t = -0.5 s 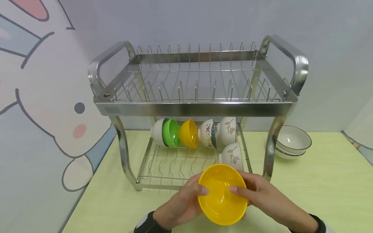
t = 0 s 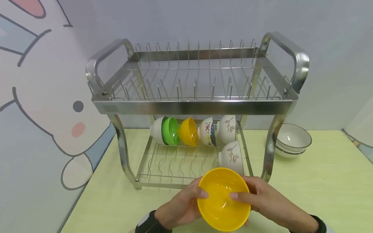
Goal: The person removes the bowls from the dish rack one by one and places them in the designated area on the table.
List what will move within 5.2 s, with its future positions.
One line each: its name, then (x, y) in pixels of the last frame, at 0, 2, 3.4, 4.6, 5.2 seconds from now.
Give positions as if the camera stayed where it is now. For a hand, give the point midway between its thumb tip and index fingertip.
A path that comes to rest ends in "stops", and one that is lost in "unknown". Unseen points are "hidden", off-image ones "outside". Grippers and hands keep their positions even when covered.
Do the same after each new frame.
large yellow plastic bowl: (224, 199) hidden (295, 134) stops
left hand: (213, 184) (224, 154) (234, 149) (240, 155) (237, 156)

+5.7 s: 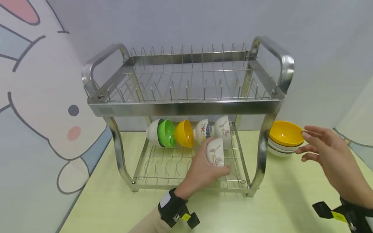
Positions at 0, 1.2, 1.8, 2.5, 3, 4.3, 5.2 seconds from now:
white bowl with flower sprig pattern: (215, 153) (222, 188) (223, 195) (226, 201) (252, 191) (302, 125) (293, 128)
plain white bowl with brown rim: (153, 132) (153, 132) (153, 132) (153, 132) (153, 132) (153, 132) (155, 125)
left hand: (219, 151) (211, 173) (212, 179) (210, 181) (196, 165) (151, 119) (158, 123)
right hand: (297, 130) (232, 177) (224, 182) (228, 189) (253, 178) (305, 126) (297, 125)

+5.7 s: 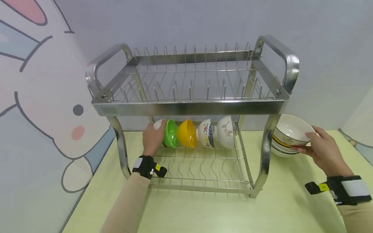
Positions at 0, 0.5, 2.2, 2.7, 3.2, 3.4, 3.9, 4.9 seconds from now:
plain white bowl with brown rim: (158, 124) (159, 125) (154, 125) (173, 141) (205, 180) (211, 193) (216, 199) (234, 201)
left hand: (161, 124) (161, 123) (156, 121) (168, 131) (196, 164) (204, 175) (210, 183) (210, 173)

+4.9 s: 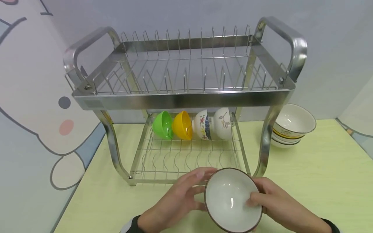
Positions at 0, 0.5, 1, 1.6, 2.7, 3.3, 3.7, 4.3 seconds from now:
plain white bowl with brown rim: (233, 200) (261, 190) (307, 187) (313, 176) (299, 171) (302, 174) (302, 179) (304, 175)
left hand: (207, 170) (183, 146) (158, 121) (156, 116) (165, 118) (164, 121) (164, 122) (163, 119)
right hand: (236, 192) (261, 183) (293, 173) (307, 166) (298, 168) (297, 169) (297, 169) (317, 163)

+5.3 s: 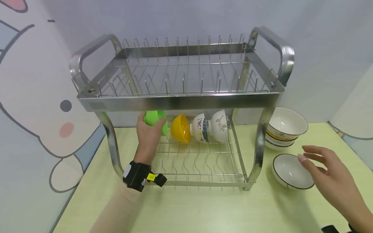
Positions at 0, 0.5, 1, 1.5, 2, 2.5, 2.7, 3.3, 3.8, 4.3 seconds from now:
green plastic bowl: (156, 121) (180, 137) (201, 160) (219, 185) (224, 201) (225, 203) (225, 203) (232, 201) (243, 194) (271, 179)
left hand: (156, 114) (173, 129) (193, 148) (210, 169) (216, 182) (215, 183) (216, 183) (222, 181) (217, 176) (206, 168)
right hand: (294, 152) (273, 159) (258, 161) (238, 177) (226, 184) (224, 189) (224, 190) (230, 188) (242, 184) (270, 173)

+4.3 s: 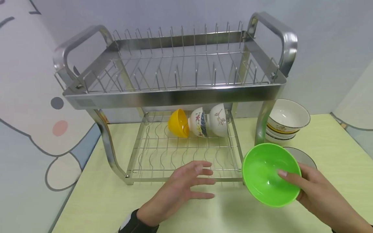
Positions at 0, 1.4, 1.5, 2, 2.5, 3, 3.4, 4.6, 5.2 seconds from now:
green plastic bowl: (272, 175) (310, 156) (309, 157) (305, 160) (297, 161) stops
left hand: (204, 165) (171, 119) (171, 118) (174, 117) (176, 116) (181, 117) stops
right hand: (270, 169) (308, 153) (308, 154) (311, 158) (305, 160) (304, 164) (301, 162) (307, 152) (297, 152)

